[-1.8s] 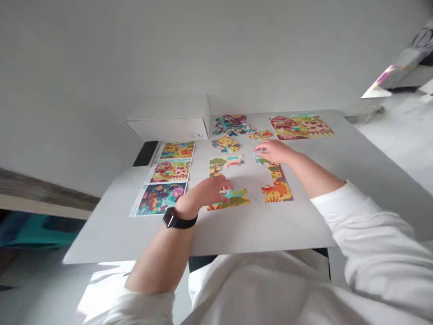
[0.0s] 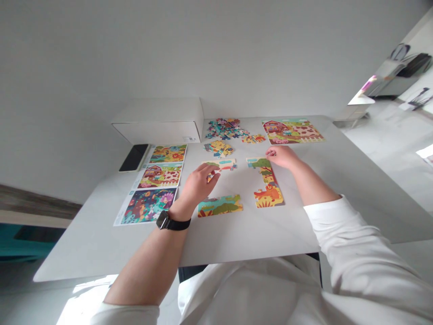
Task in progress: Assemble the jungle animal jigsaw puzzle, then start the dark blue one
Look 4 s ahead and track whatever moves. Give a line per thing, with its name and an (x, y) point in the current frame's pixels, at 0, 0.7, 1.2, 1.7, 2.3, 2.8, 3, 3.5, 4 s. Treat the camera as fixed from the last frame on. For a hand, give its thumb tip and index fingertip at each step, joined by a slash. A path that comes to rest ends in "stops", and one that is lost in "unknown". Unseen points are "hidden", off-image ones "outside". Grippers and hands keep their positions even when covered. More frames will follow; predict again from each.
blue elephant puzzle piece: hidden hidden (227, 150) (221, 150) (229, 148) (260, 156) (253, 163) (240, 176) (237, 177)
left hand: (217, 174)/(219, 171) (216, 174)/(219, 171) (217, 174)/(219, 171) (216, 174)/(219, 171) (216, 174)/(220, 171) (218, 174)/(221, 173) (222, 174)/(222, 175) (231, 178)/(226, 183) (231, 177)/(224, 180)
right hand: (267, 158)/(265, 157) (232, 155)/(224, 154) (229, 153)/(228, 149) (224, 158)/(225, 151) (227, 148)/(228, 141) (259, 149)/(263, 145) (250, 157)/(253, 153) (237, 172)/(238, 166) (238, 168)/(238, 164)

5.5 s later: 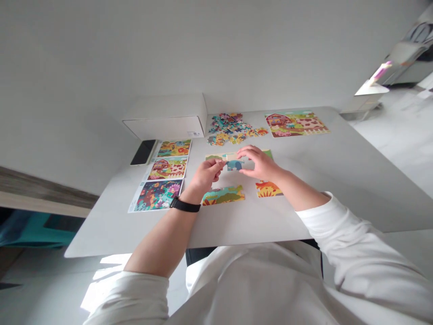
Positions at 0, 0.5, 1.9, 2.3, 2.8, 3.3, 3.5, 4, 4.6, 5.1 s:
blue elephant puzzle piece: (234, 163) (250, 147) (245, 157) (246, 156) (245, 156) (246, 156) (246, 156) (243, 157) stops
left hand: (229, 163)/(222, 167) (228, 162)/(224, 160) (234, 162)/(235, 157) (235, 163)/(236, 157) (236, 164)/(237, 158) (237, 164)/(237, 158) (237, 165)/(238, 156) (223, 151)/(222, 143) (214, 166)/(215, 160) (215, 170)/(216, 165)
right hand: (241, 171)/(237, 161) (256, 154)/(253, 149) (247, 160)/(242, 157) (258, 153)/(249, 154) (258, 154)/(249, 155) (257, 154)/(249, 155) (257, 154)/(249, 155) (258, 155)/(250, 156) (256, 155)/(250, 157) (257, 149)/(252, 151)

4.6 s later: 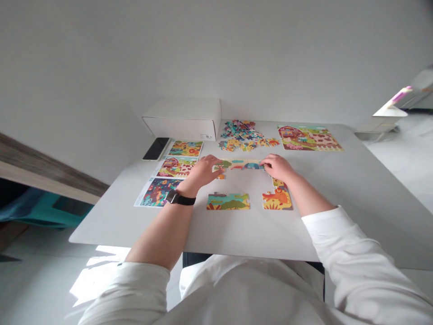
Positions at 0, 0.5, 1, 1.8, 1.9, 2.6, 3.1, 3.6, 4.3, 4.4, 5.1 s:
yellow and green puzzle piece: hidden hidden hidden (247, 147) (247, 147) (246, 150) (246, 151) (251, 144) (267, 165) (265, 166) (246, 170)
left hand: (222, 170)/(223, 165) (222, 174)/(223, 169) (221, 169)/(223, 165) (222, 170)/(223, 166) (221, 169)/(223, 167) (220, 169)/(222, 165) (220, 169)/(222, 164) (220, 169)/(222, 164) (226, 164)/(227, 162) (228, 164)/(227, 162) (241, 170)/(235, 174)
right hand: (265, 165)/(259, 166) (267, 159)/(261, 160) (261, 152)/(256, 150) (254, 153)/(250, 148) (253, 154)/(249, 150) (246, 155)/(248, 151) (245, 157)/(247, 151) (251, 147)/(253, 139) (269, 162)/(273, 157) (266, 163)/(269, 159) (255, 169)/(255, 170)

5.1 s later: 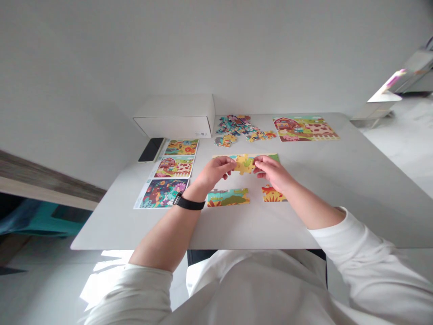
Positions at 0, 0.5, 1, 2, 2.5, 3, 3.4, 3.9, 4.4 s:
yellow and green puzzle piece: (244, 164) (246, 165) (252, 164) (260, 161) (263, 183) (258, 194) stops
left hand: (239, 165)/(233, 169) (241, 170)/(235, 172) (211, 149)/(207, 151) (229, 161)/(226, 160) (245, 175)/(244, 173) (244, 185)/(244, 184) (245, 190)/(244, 189) stops
right hand: (253, 163)/(253, 164) (253, 162)/(257, 166) (256, 159)/(260, 163) (264, 153)/(266, 157) (259, 175)/(263, 172) (255, 185)/(257, 184) (255, 185)/(255, 185) (255, 187)/(253, 185) (262, 184)/(262, 182)

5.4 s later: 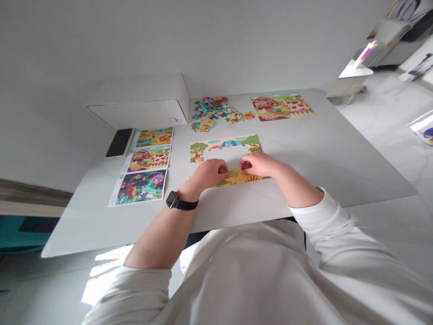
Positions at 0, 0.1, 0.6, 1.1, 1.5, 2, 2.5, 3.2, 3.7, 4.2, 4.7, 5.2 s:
orange and red puzzle piece: (249, 116) (249, 116) (249, 116) (249, 116) (249, 116) (249, 116) (249, 116) (246, 118) (246, 121) (252, 124) hidden hidden
left hand: (228, 176)/(225, 174) (227, 176)/(225, 174) (226, 172)/(225, 171) (189, 154)/(189, 150) (194, 161)/(195, 154) (199, 155)/(200, 151) (210, 158)/(213, 157) stops
right hand: (245, 172)/(243, 170) (245, 173)/(243, 171) (261, 140)/(261, 141) (255, 163)/(253, 159) (252, 165)/(251, 163) (252, 158)/(251, 156) (257, 135)/(256, 134) (245, 124)/(245, 119) (246, 128)/(243, 121) (249, 126)/(249, 120) (238, 124)/(234, 119) (233, 126)/(225, 126)

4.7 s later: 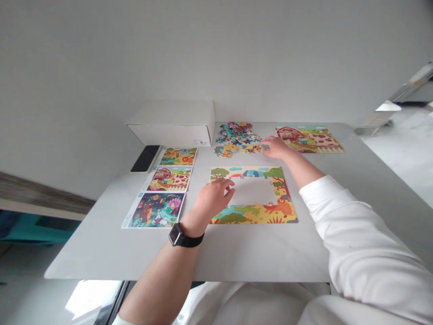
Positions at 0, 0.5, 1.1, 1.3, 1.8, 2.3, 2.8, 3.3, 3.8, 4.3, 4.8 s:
gray, teal and yellow puzzle piece: hidden (220, 151) (220, 151) (220, 151) (220, 151) (222, 149) (243, 153) (251, 190) (245, 195) (240, 185) (243, 183)
left hand: (232, 189)/(234, 188) (232, 190)/(234, 188) (234, 191)/(236, 189) (235, 191)/(236, 189) (235, 191)/(237, 189) (230, 187)/(232, 184) (217, 175)/(219, 171) (244, 187)/(240, 188) (243, 192)/(239, 191) (234, 185)/(230, 184) (234, 195)/(235, 176)
right hand: (262, 151)/(258, 145) (256, 153)/(248, 152) (243, 154)/(235, 149) (247, 154)/(242, 150) (233, 150)/(234, 150) (224, 153)/(225, 146) (244, 149)/(245, 143) (250, 187)/(249, 177) (246, 189)/(244, 181) (246, 188)/(250, 189) (249, 185)/(253, 186)

